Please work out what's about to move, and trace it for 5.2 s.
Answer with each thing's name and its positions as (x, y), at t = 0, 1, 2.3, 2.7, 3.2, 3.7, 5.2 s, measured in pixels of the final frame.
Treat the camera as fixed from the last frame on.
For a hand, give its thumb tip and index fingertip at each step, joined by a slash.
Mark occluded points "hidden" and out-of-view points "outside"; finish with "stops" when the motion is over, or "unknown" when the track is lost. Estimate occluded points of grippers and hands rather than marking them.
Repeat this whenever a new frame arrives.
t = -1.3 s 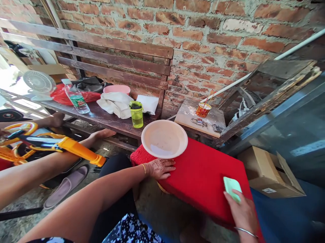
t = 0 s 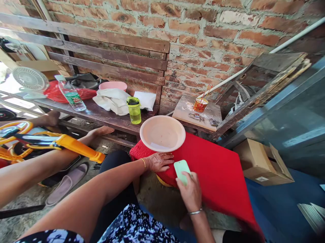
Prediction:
mint green scrubbing brush: (182, 171) (183, 177) (230, 195) (181, 170) (203, 172) (207, 173) (193, 148)
left hand: (169, 168)/(174, 162) (168, 167)/(173, 162) (170, 168)/(174, 163) (168, 172)/(163, 170) (162, 166)/(157, 166) (167, 171)/(163, 169) (170, 184)/(179, 170)
right hand: (180, 177)/(183, 173) (181, 184)/(183, 179) (222, 198)/(227, 196) (177, 173)/(180, 171) (197, 175)/(202, 173) (200, 173)/(206, 173) (190, 150)/(192, 149)

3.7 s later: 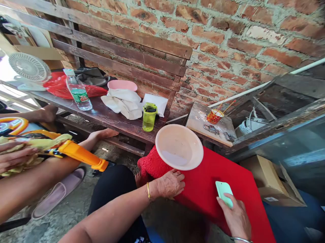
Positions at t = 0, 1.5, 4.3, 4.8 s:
mint green scrubbing brush: (224, 194) (208, 163) (269, 217) (269, 223)
left hand: (184, 190)/(179, 187) (188, 206)/(197, 190) (177, 194)/(189, 180) (178, 194)/(189, 180)
right hand: (219, 195)/(222, 193) (205, 166)/(206, 163) (267, 211)/(264, 210) (273, 219)/(263, 216)

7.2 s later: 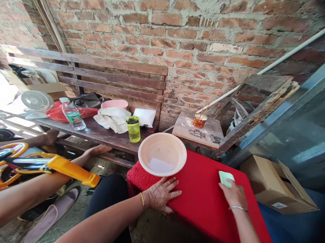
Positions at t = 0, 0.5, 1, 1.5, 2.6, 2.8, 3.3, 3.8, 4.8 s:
mint green scrubbing brush: (226, 179) (187, 153) (264, 189) (227, 180) (261, 239) (223, 228) outside (236, 218) (280, 229)
right hand: (219, 180)/(223, 178) (185, 160)/(186, 156) (255, 187)/(261, 189) (224, 187)/(225, 182) outside/(254, 240) outside/(224, 230) outside (235, 229)/(235, 219) (268, 224)/(275, 225)

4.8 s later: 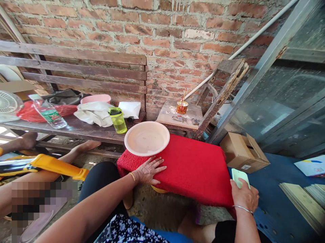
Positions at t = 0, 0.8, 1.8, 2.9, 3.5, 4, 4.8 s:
mint green scrubbing brush: (240, 180) (206, 167) (193, 162) (190, 172) (161, 170) (165, 175) (177, 171)
left hand: (159, 184)/(166, 167) (160, 184)/(166, 167) (162, 181)/(159, 173) (143, 163)/(144, 164) (142, 160)/(142, 160) (142, 161)/(143, 161) (145, 162)/(145, 163)
right hand: (232, 178)/(238, 178) (202, 169)/(206, 168) (186, 163)/(193, 164) (182, 173)/(188, 171) (158, 177)/(161, 173) (163, 183)/(166, 179) (174, 177)/(177, 173)

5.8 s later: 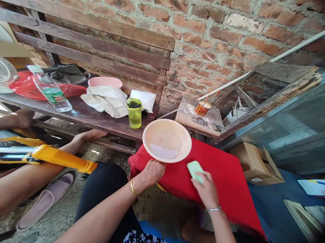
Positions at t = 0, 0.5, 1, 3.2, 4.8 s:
mint green scrubbing brush: (196, 172) (198, 172) (242, 190) (242, 185) (244, 183)
left hand: (163, 169)/(163, 168) (176, 181)/(178, 172) (178, 186)/(180, 171) stops
right hand: (195, 180)/(196, 175) (196, 177)/(198, 173) (233, 189)/(236, 189) (235, 183)/(239, 186) (236, 180)/(241, 182)

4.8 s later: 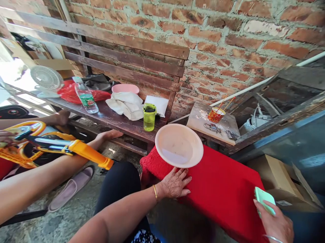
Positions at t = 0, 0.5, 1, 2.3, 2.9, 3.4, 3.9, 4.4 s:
mint green scrubbing brush: (265, 202) (243, 198) (239, 197) (235, 198) (278, 217) (286, 223) (277, 218) (268, 213)
left hand: (190, 192)/(191, 177) (183, 143)/(184, 147) (193, 142)/(191, 144) (202, 135)/(200, 139) (204, 146)/(203, 152) (275, 173)/(275, 183) (200, 134)/(196, 137) (193, 146)/(190, 152)
right hand: (255, 197)/(261, 201) (239, 198)/(240, 197) (236, 199)/(234, 194) (231, 202)/(229, 196) (274, 215)/(269, 214) (285, 221)/(277, 220) (274, 216)/(268, 215) (264, 211)/(261, 212)

